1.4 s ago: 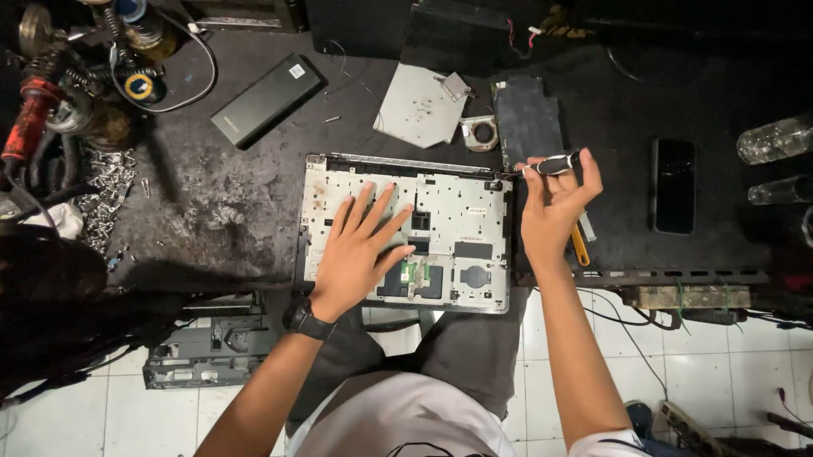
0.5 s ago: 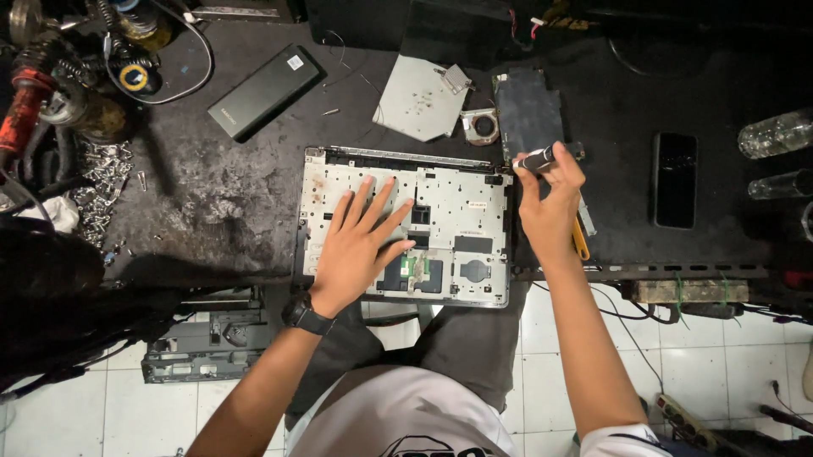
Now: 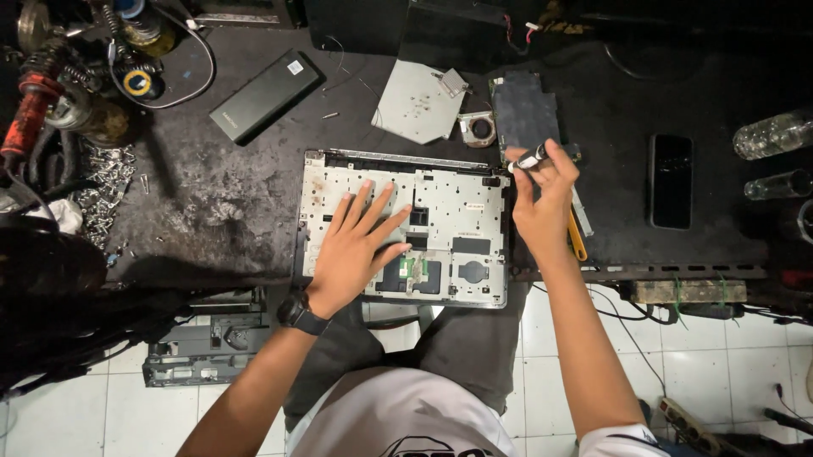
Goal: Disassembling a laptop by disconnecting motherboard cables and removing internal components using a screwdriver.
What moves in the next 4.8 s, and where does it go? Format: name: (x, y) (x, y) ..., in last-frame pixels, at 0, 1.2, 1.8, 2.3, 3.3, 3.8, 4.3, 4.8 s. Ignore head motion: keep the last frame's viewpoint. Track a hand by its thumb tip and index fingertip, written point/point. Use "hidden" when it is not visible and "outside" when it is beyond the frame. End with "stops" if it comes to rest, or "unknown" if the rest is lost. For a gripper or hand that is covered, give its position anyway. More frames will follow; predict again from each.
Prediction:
black and white screwdriver: (528, 159) (537, 152) (523, 148) (536, 151) (537, 175) (529, 158) (530, 162) (534, 161)
right hand: (516, 170)/(551, 142) (519, 167)/(568, 132) (513, 163)/(540, 124) (520, 160)/(561, 127) (509, 171)/(560, 152) (516, 168)/(547, 140) (516, 168)/(553, 147) (514, 167)/(556, 146)

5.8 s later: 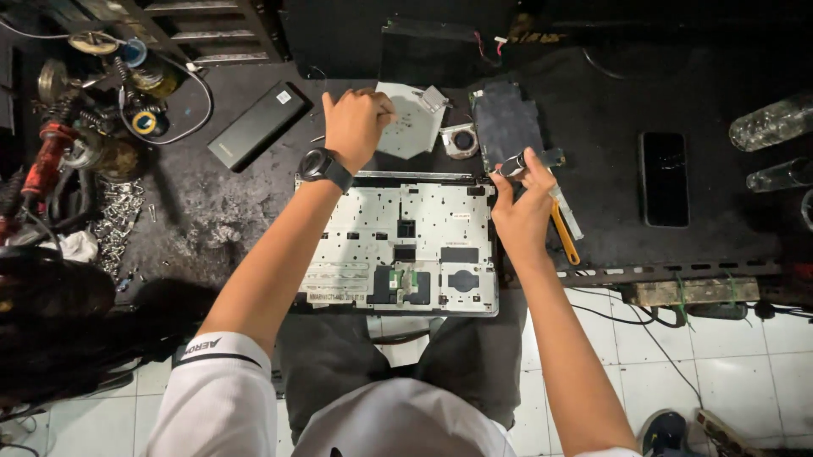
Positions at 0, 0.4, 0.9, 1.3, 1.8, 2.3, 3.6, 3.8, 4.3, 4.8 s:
black and white screwdriver: (512, 165) (511, 163) (499, 269) (476, 287) (417, 284) (340, 172) (286, 152) stops
tiny screw: hidden hidden hidden (411, 288) (388, 277) hidden hidden hidden hidden hidden
left hand: (390, 101)/(386, 108) (392, 110)/(385, 111) (419, 281)/(431, 279) (403, 290)/(415, 291) (382, 279)/(396, 285) (352, 251)/(336, 220) (354, 247)/(341, 219) stops
right hand: (495, 174)/(534, 147) (497, 171)/(532, 143) (470, 267)/(569, 247) (453, 285)/(547, 275) (401, 291)/(455, 279) (331, 183)/(361, 143) (289, 163)/(283, 121) (283, 162)/(279, 121) (274, 168)/(279, 119) (283, 172)/(287, 123)

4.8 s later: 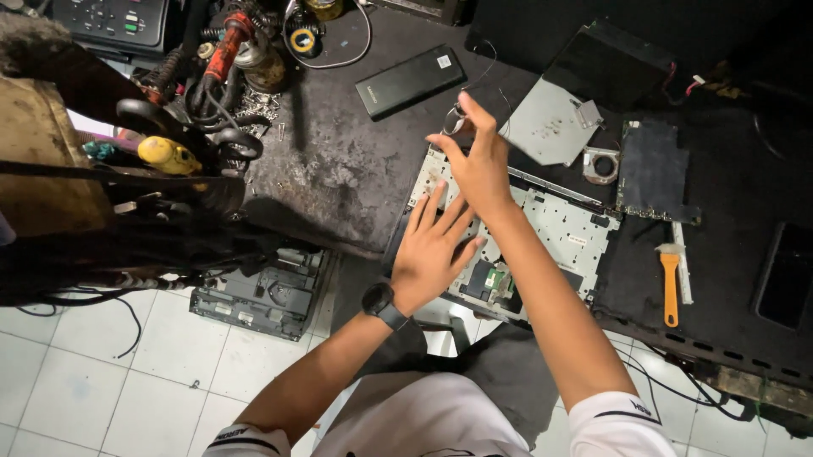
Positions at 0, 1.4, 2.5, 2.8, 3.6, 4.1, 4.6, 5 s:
black and white screwdriver: (452, 121) (453, 130) (630, 238) (666, 282) (645, 282) (647, 284) (647, 285) (668, 300)
left hand: (484, 236)/(480, 202) (482, 236)/(478, 203) (489, 248)/(489, 212) (494, 247)/(497, 214) (598, 320)/(622, 305) unknown
right hand: (434, 138)/(469, 92) (445, 144)/(466, 107) (605, 220)/(616, 219) (658, 264)/(659, 256) (641, 269)/(641, 261) (643, 267)/(643, 262) (645, 268)/(643, 263) (663, 279)/(661, 277)

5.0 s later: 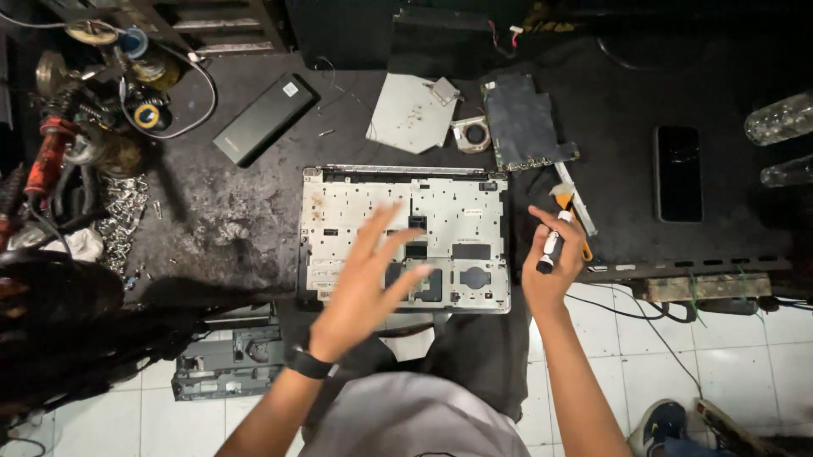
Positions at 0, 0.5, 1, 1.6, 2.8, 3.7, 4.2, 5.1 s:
black and white screwdriver: (554, 241) (573, 135) (599, 155) (497, 265) (527, 242) (521, 223) (525, 227) (512, 193)
green motherboard with black backing: (522, 123) (520, 123) (532, 122) (456, 220) (460, 211) (460, 212) (468, 212) (459, 210)
left hand: (431, 271)/(423, 235) (401, 255)/(398, 227) (401, 254)/(397, 227) (397, 256)/(396, 228) (432, 250)/(409, 212) (433, 249)/(408, 211) (469, 233)/(469, 192) (488, 239)/(485, 200)
right hand: (543, 224)/(541, 223) (546, 131)/(573, 129) (563, 140)/(592, 146) (480, 259)/(486, 262) (500, 237)/(518, 237) (496, 219)/(513, 218) (495, 217)/(515, 221) (496, 181)/(506, 185)

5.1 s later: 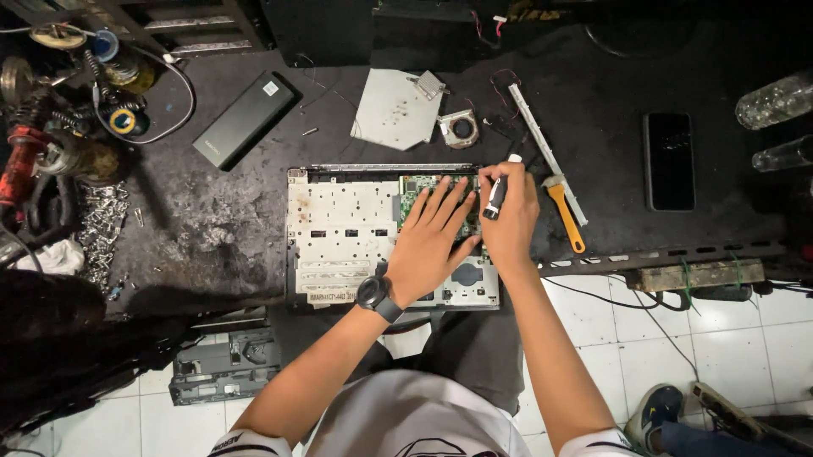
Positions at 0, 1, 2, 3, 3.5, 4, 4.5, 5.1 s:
black and white screwdriver: (500, 188) (494, 194) (484, 194) (484, 193) (483, 195) (490, 190) stops
left hand: (478, 235)/(474, 196) (471, 159)/(457, 166) (482, 141)/(466, 156) (490, 144)/(465, 160) (483, 151)/(464, 167) (475, 162)/(469, 165) (399, 116)/(400, 107) (403, 108)/(395, 105)
right hand: (484, 176)/(494, 180) (494, 192)/(491, 186) (483, 200)/(483, 186) (481, 203)/(480, 183) (477, 201)/(479, 187) (487, 187)/(486, 183) (481, 184)/(489, 186) (479, 180)/(488, 183)

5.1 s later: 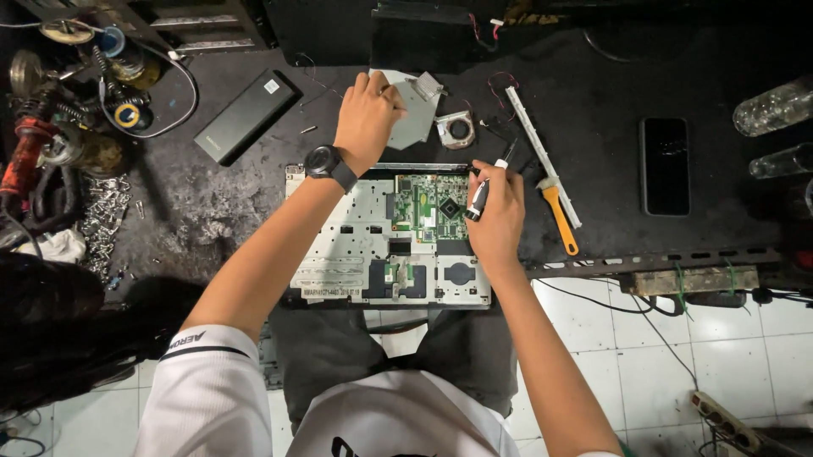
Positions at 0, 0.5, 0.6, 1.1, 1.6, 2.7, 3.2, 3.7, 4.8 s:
black and white screwdriver: (484, 189) (488, 193) (494, 197) (545, 244) (500, 279) (450, 301) (459, 273) (434, 149) (411, 155)
tiny screw: hidden hidden hidden hidden (417, 317) (415, 308) (408, 287) hidden hidden
left hand: (400, 108)/(391, 104) (414, 106)/(411, 109) (419, 125)/(412, 126) (363, 306)/(350, 292) (417, 322)/(400, 297) (414, 313)/(404, 293) (415, 302)/(397, 270) (415, 257)/(401, 215) (413, 254)/(401, 217)
right hand: (471, 180)/(479, 183) (475, 178)/(484, 182) (485, 175)/(488, 187) (537, 233)/(525, 217) (470, 277)/(550, 244) (426, 318)/(478, 294) (426, 287)/(496, 256) (419, 160)/(456, 132) (402, 172)/(422, 138)

